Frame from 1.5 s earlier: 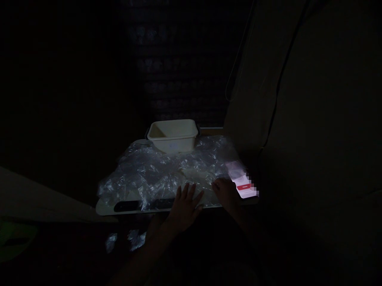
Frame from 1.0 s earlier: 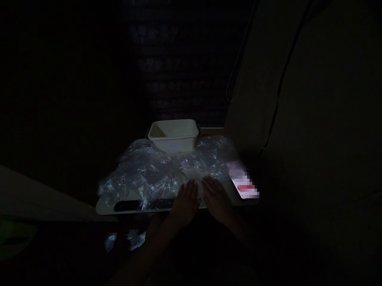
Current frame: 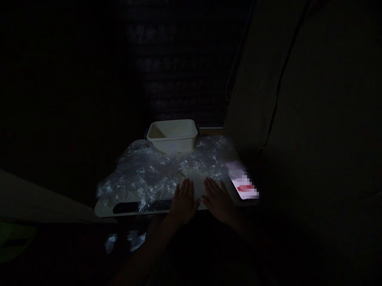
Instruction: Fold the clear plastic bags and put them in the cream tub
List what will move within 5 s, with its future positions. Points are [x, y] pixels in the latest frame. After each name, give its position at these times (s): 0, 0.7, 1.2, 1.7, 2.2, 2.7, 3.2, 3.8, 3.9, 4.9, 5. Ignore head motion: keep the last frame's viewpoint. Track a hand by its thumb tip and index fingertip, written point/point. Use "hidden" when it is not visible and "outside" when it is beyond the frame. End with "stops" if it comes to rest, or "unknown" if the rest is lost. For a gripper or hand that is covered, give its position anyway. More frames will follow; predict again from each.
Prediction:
clear plastic bag: [200, 191] [206, 193] [197, 193] [196, 195] [195, 198] [194, 197] [195, 194] [203, 187] [207, 189] [200, 193] [200, 193]
left hand: [200, 200]/[194, 184] [199, 211]/[207, 202] [191, 175]/[194, 179] [188, 192]/[189, 190] [187, 196]/[189, 194] unknown
right hand: [203, 199]/[202, 184] [220, 192]/[216, 180] [221, 179]/[206, 180] [212, 189]/[208, 192] [212, 191]/[209, 192] [210, 194]/[208, 193] [212, 193]/[209, 190] [217, 184]/[212, 180] [220, 183]/[214, 178] [199, 199]/[200, 184] [202, 199]/[204, 183]

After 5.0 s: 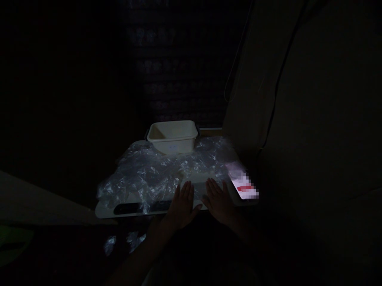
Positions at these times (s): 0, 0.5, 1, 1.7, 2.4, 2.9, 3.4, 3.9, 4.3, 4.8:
clear plastic bag: [200, 193] [200, 193] [206, 202] [206, 210] [206, 208] [205, 190] [198, 194] stops
left hand: [202, 208]/[195, 187] [201, 206]/[195, 187] [196, 218]/[199, 208] [199, 197]/[203, 198] [191, 199]/[195, 197] [197, 194]/[198, 179] [208, 211]/[203, 187] stops
right hand: [203, 199]/[204, 184] [215, 194]/[214, 182] [212, 208]/[208, 217] [206, 199]/[203, 199] [211, 200]/[207, 196] [213, 186]/[207, 180] [199, 201]/[196, 186] stops

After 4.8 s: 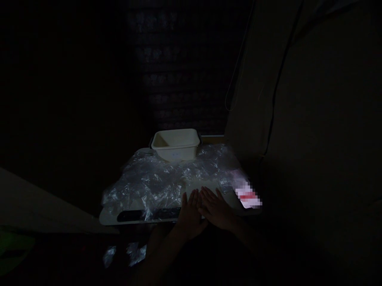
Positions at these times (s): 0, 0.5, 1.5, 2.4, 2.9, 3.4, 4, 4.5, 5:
clear plastic bag: [201, 203] [204, 200] [200, 196] [198, 183] [187, 145] [181, 134] [169, 152] [171, 156] hidden
left hand: [210, 220]/[205, 196] [206, 216]/[203, 196] [194, 194]/[194, 194] [191, 182]/[190, 185] [158, 141]/[158, 140] unknown
right hand: [201, 209]/[198, 193] [205, 192]/[203, 192] [208, 195]/[205, 191] [202, 177]/[204, 180] [193, 142]/[195, 146] [185, 132]/[188, 136] [173, 150]/[175, 151] [176, 157]/[177, 156] [181, 144]/[184, 149]

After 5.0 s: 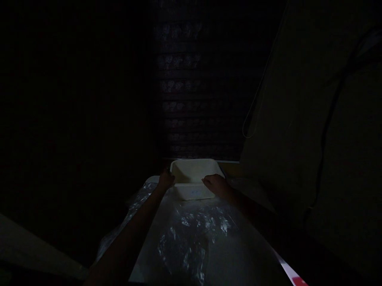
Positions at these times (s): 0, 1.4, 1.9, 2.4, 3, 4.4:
clear plastic bag: hidden [243, 256] [247, 255] [248, 253] [251, 246] [233, 250]
left hand: [175, 172]/[173, 168] [218, 226]/[212, 211] [216, 231]/[212, 216] [223, 233]/[217, 234] [215, 248]/[221, 244] [229, 281]/[233, 271]
right hand: [203, 180]/[205, 186] [262, 235]/[259, 232] [282, 246]/[287, 255] [271, 213]/[278, 224] outside [252, 268]/[239, 249]

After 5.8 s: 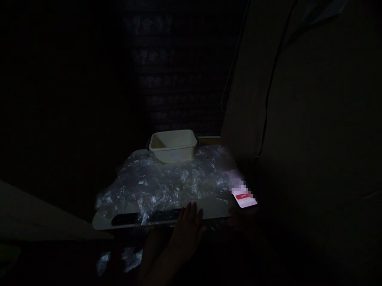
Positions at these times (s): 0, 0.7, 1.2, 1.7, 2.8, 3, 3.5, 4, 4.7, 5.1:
clear plastic bag: [208, 205] [208, 203] [207, 205] [203, 205] [203, 205] [203, 206] [202, 201] stops
left hand: [204, 228]/[204, 211] [214, 239]/[218, 215] [217, 237]/[221, 231] [210, 248]/[215, 227] [183, 223]/[190, 215] [184, 219]/[190, 215] [186, 209]/[188, 209] [184, 210]/[185, 202] [202, 207]/[202, 193] [204, 209]/[194, 192]

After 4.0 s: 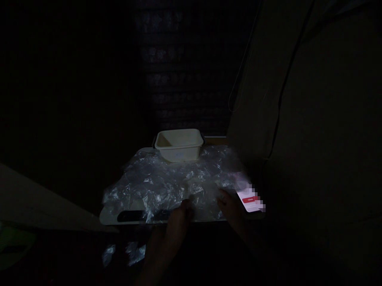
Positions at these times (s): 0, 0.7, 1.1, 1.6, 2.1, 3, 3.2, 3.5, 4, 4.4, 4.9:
clear plastic bag: [207, 202] [206, 201] [207, 201] [207, 201] [213, 201] [203, 209] [204, 211] [205, 211] [208, 199] stops
left hand: [188, 211]/[189, 202] [207, 209]/[207, 194] [208, 211]/[199, 193] [213, 218]/[207, 196] [208, 223]/[213, 214] [194, 193]/[195, 199] [192, 196]/[194, 202] [190, 200]/[192, 204] [192, 201]/[198, 191] [201, 209]/[201, 193] [203, 209]/[200, 192]
right hand: [219, 198]/[217, 191] [208, 205]/[202, 192] [208, 209]/[207, 193] [212, 209]/[209, 194] [227, 201]/[222, 187] [216, 197]/[212, 200] [219, 197]/[214, 200] [224, 199]/[218, 198] [222, 195]/[216, 194] [224, 199]/[217, 188] [221, 201]/[216, 190]

